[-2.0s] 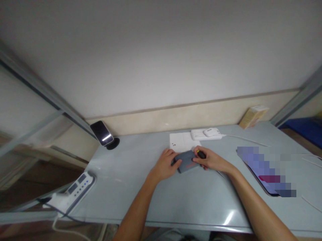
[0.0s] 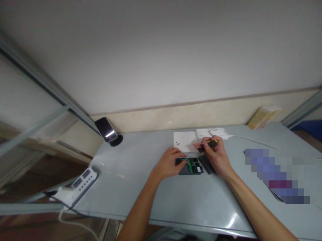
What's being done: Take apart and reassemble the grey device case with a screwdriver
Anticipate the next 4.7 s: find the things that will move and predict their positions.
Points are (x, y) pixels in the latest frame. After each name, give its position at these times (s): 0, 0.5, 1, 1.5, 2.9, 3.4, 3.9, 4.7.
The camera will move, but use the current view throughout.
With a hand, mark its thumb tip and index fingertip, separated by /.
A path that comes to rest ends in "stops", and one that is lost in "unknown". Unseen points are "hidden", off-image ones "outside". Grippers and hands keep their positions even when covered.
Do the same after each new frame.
black and yellow screwdriver: (202, 149) (205, 145) (207, 144) (198, 147) (204, 156) (205, 155) stops
green circuit board: (192, 165) (192, 164) (192, 164) (192, 164) (192, 165) (192, 165) (191, 159) (189, 163)
left hand: (185, 160)/(187, 159) (182, 145)/(181, 148) (186, 145)/(183, 147) (178, 148)/(176, 154) (180, 165)/(185, 160) (182, 180)/(185, 158) (181, 166)/(180, 151) (179, 172)/(183, 156)
right hand: (204, 143)/(211, 141) (211, 138)/(218, 139) (211, 139)/(220, 138) (198, 148)/(209, 143) (201, 152)/(211, 149) (202, 152)/(212, 149) (206, 149)/(220, 149) (202, 149)/(211, 143)

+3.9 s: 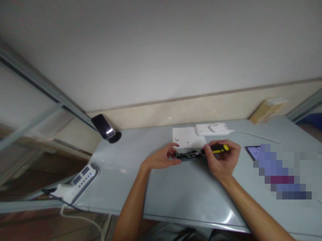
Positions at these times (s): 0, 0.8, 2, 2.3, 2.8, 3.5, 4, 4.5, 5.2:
green circuit board: (190, 155) (188, 159) (189, 161) stops
left hand: (180, 163)/(179, 147) (177, 169)/(182, 152) (194, 171)/(196, 156) (194, 169)/(195, 157) (195, 169)/(196, 157) stops
right hand: (205, 145)/(220, 145) (201, 145)/(210, 139) (198, 146)/(205, 139) (199, 145)/(203, 135) (204, 145)/(205, 140) (206, 141)/(205, 138) (208, 140)/(208, 139) (210, 140)/(208, 137) (207, 142)/(205, 137)

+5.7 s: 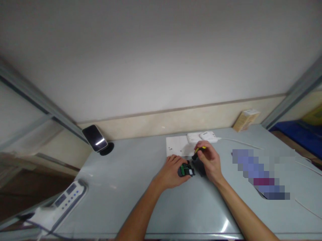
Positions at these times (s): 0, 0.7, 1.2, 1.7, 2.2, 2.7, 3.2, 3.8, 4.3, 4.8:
black and yellow screwdriver: (195, 156) (196, 155) (195, 156) (190, 151) (192, 154) stops
right hand: (199, 150)/(198, 147) (199, 149)/(199, 145) (197, 150)/(199, 146) (190, 143)/(189, 142) (196, 145)/(193, 144) (199, 143)/(194, 143) (202, 141)/(199, 145) (203, 137)/(199, 142) (203, 139)/(198, 144) (200, 141)/(198, 143)

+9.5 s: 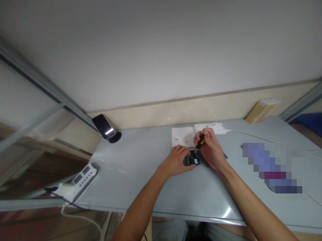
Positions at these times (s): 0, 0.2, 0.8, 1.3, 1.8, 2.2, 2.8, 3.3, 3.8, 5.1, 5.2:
black and yellow screwdriver: (199, 145) (199, 145) (201, 144) (204, 143) (202, 144) (206, 142) (204, 142) (209, 140) (208, 141) (215, 143) (217, 147)
left hand: (195, 166)/(189, 160) (195, 166)/(190, 160) (196, 166)/(190, 160) (196, 165)/(190, 158) (196, 165)/(190, 158) (192, 158)/(192, 152) (188, 157)/(190, 152) (185, 148)/(186, 149) (187, 142)/(186, 141) (185, 156)/(186, 146) (182, 166)/(182, 150)
right hand: (206, 133)/(203, 135) (208, 132)/(201, 136) (209, 132)/(203, 134) (217, 129)/(208, 136) (214, 130)/(207, 137) (220, 126)/(212, 134) (216, 127)/(209, 134) (223, 126)/(218, 131) (221, 126)/(217, 131) (221, 125)/(215, 133) (204, 141)/(201, 142)

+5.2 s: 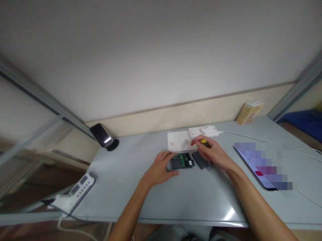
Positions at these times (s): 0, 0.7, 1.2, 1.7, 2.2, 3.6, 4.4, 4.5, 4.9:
black and yellow screwdriver: (207, 149) (219, 187) (231, 186) (225, 186) stops
green circuit board: (184, 160) (192, 181) (192, 183) (192, 183) (192, 183) (190, 181) stops
left hand: (178, 170)/(177, 153) (172, 169)/(170, 152) (172, 169)/(169, 152) (171, 168)/(168, 151) (186, 186)/(190, 180) (170, 169)/(174, 165) (170, 168)/(173, 161) stops
right hand: (195, 143)/(193, 145) (201, 188)/(196, 182) (213, 177)/(207, 168) (208, 178)/(200, 166) (208, 180)/(201, 170) (208, 180)/(201, 171) (207, 178)/(203, 168) (207, 177)/(204, 168) (206, 180)/(202, 173)

